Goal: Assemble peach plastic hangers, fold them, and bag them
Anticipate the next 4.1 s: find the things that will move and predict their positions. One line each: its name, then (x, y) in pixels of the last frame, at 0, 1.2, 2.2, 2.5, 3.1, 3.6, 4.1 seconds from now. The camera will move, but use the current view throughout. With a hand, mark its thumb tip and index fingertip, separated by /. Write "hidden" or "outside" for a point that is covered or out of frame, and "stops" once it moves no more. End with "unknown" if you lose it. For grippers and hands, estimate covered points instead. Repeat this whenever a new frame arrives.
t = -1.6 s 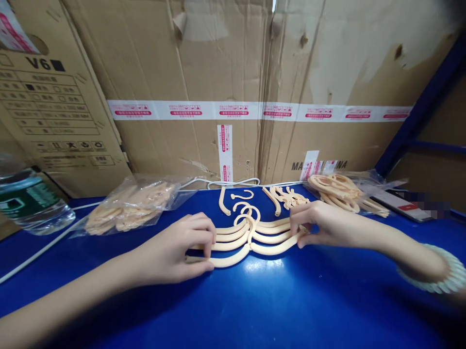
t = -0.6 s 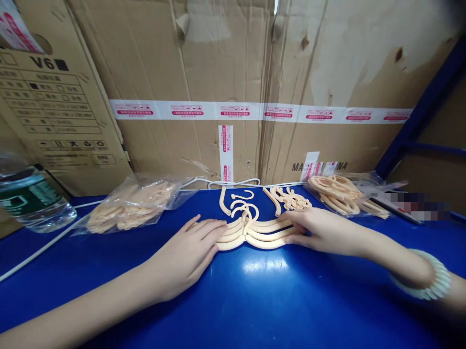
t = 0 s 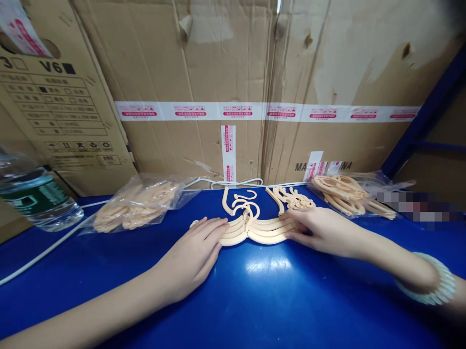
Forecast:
peach hanger arm: (225, 202) (225, 202) (225, 202) (227, 209) (224, 205) (230, 246) (219, 254)
peach hanger hook: (246, 194) (246, 194) (245, 196) (241, 197) (267, 185) (267, 261) (271, 233)
left hand: (218, 243)/(232, 229) (217, 240)/(224, 245) (216, 211)/(220, 208) (229, 213)/(232, 206) (219, 219)/(232, 218) (241, 257)/(233, 230) (243, 262)/(230, 261)
right hand: (289, 233)/(283, 227) (301, 231)/(303, 234) (249, 198)/(248, 196) (239, 199)/(237, 194) (270, 180)/(269, 186) (272, 236)/(262, 228) (265, 260)/(264, 232)

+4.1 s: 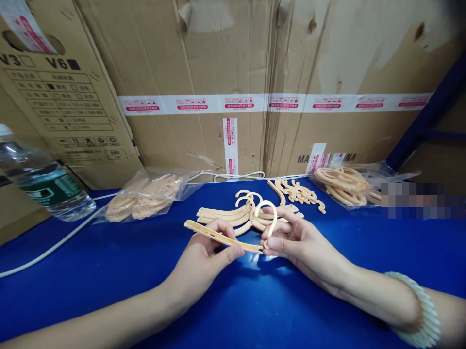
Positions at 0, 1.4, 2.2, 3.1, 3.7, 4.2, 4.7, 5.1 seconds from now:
peach hanger arm: (222, 238) (223, 254) (229, 232) (226, 227) (225, 226) (224, 229) (221, 229) (219, 231)
peach hanger hook: (269, 214) (269, 220) (269, 226) (251, 226) (251, 224) (252, 226) (247, 227) (267, 238)
peach hanger arm: (278, 192) (278, 192) (278, 192) (278, 191) (287, 182) (257, 200) (268, 215) (272, 220)
left hand: (245, 246)/(233, 246) (248, 255)/(237, 257) (251, 250)/(240, 237) (257, 254)/(242, 241) (256, 252)/(241, 239) (254, 256)/(241, 242) stops
right hand: (266, 244)/(265, 220) (261, 243)/(264, 246) (255, 253)/(261, 253) (288, 192)/(278, 199) (288, 182)/(281, 180) (273, 216)/(267, 210) (260, 249)/(261, 243) (260, 253)/(255, 246)

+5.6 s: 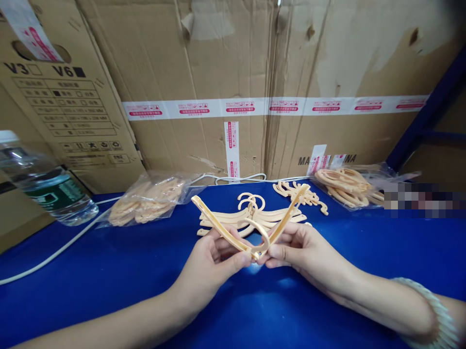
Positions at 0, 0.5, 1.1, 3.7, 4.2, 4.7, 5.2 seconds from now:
peach plastic hanger: (253, 227) (253, 227) (253, 227) (253, 227) (253, 227) (254, 225) (246, 200)
peach plastic hanger: (253, 219) (253, 219) (253, 219) (253, 219) (253, 219) (254, 218) (246, 195)
peach plastic hanger: (252, 212) (252, 212) (252, 212) (252, 212) (252, 212) (254, 212) (246, 191)
peach hanger arm: (221, 230) (221, 230) (205, 221) (227, 236) (227, 236) (236, 243) (229, 210)
peach hanger hook: (261, 232) (264, 225) (238, 199) (252, 206) (252, 206) (252, 206) (244, 186)
peach hanger arm: (284, 222) (286, 225) (282, 230) (284, 238) (284, 238) (276, 239) (265, 208)
pile of small peach clips: (301, 194) (301, 194) (301, 194) hidden (294, 186) (298, 187) (298, 187)
left hand: (258, 254)/(242, 241) (258, 253)/(242, 242) (243, 236)/(225, 230) (240, 266)/(257, 236) (239, 264)/(256, 235) (242, 252)/(244, 214) (237, 211)/(236, 193)
right hand: (265, 252)/(261, 243) (262, 262)/(262, 247) (286, 235)/(290, 229) unknown

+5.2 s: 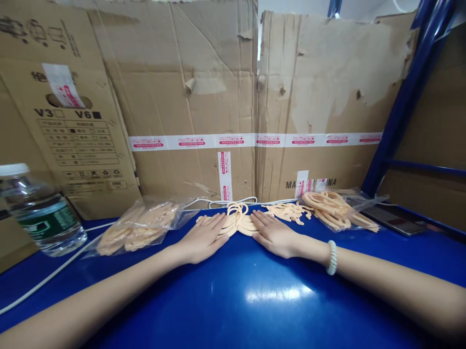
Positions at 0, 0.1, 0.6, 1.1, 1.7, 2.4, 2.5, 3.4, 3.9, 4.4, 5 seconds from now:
peach hanger arm: (221, 236) (221, 235) (219, 239) (218, 238) (215, 239) (215, 244) (213, 246) (217, 245) stops
peach hanger hook: (235, 210) (236, 210) (235, 211) (235, 211) (235, 211) (235, 211) (233, 214) (232, 215) (234, 212) (235, 213) (236, 201)
peach hanger arm: (255, 233) (256, 232) (261, 234) (261, 234) (261, 234) (261, 234) (260, 237) (263, 240) stops
small peach hanger end clip: hidden hidden hidden hidden (302, 215) (298, 211) (297, 217) (296, 221) (295, 224) (294, 221) (303, 218)
left hand: (229, 236)/(228, 217) (230, 234)/(229, 216) (219, 255)/(224, 232) (212, 249)/(219, 237) (210, 249)/(216, 237) (207, 245)/(216, 235) (206, 245)/(218, 238) (209, 248)/(217, 250) stops
right hand: (252, 235)/(251, 216) (252, 233)/(251, 215) (287, 214)/(285, 209) (294, 220)/(294, 217) (296, 217)/(297, 222) (286, 228)/(292, 231) (282, 234)/(290, 235) (286, 231)/(293, 233) (287, 232)/(292, 233) (285, 232)/(291, 236) (286, 230)/(296, 235)

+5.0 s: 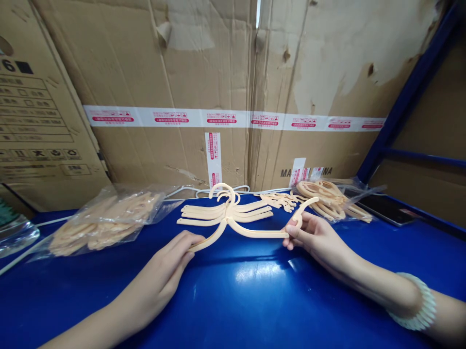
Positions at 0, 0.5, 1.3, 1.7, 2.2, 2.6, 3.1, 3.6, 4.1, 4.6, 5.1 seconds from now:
peach hanger arm: (205, 243) (202, 244) (190, 266) (189, 258) (191, 254) stops
peach hanger hook: (226, 191) (226, 194) (220, 232) (220, 227) (220, 223) stops
peach hanger arm: (257, 234) (258, 229) (252, 258) (252, 251) (252, 247) stops
small peach hanger end clip: (301, 211) (305, 207) (292, 247) (289, 244) (289, 243) (288, 240) stops
left hand: (193, 249)/(206, 248) (194, 249)/(197, 248) (168, 262)/(166, 271) (170, 255)/(168, 263) (177, 258)/(184, 253) (181, 255)/(188, 257) stops
right hand: (282, 226)/(292, 230) (293, 214)/(294, 214) (297, 241)/(301, 243) (296, 237)/(300, 240) (296, 236)/(300, 240) (296, 233)/(299, 237) (296, 232)/(300, 236) stops

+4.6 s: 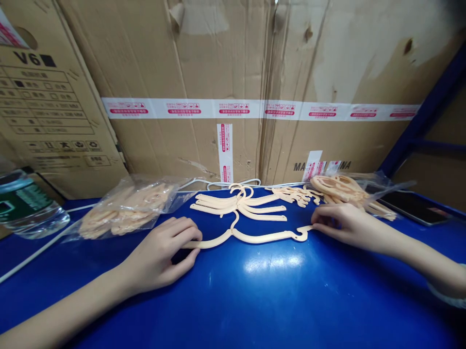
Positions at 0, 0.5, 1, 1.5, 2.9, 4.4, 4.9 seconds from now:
peach plastic hanger: (239, 207) (239, 207) (239, 207) (239, 209) (238, 211) (234, 216) (235, 225)
small peach hanger end clip: hidden hidden hidden hidden (305, 198) (303, 196) (295, 204)
left hand: (196, 246)/(202, 246) (196, 246)/(202, 246) (195, 237)/(201, 232) (194, 237)/(201, 234) (201, 243)/(218, 239) (201, 238)/(211, 238) (201, 239)/(212, 239)
right hand: (311, 225)/(315, 230) (312, 223)/(316, 229) (315, 211)/(310, 213) (281, 219)/(280, 218) (303, 195)/(302, 199) (295, 211)/(296, 216) (288, 217)/(294, 223)

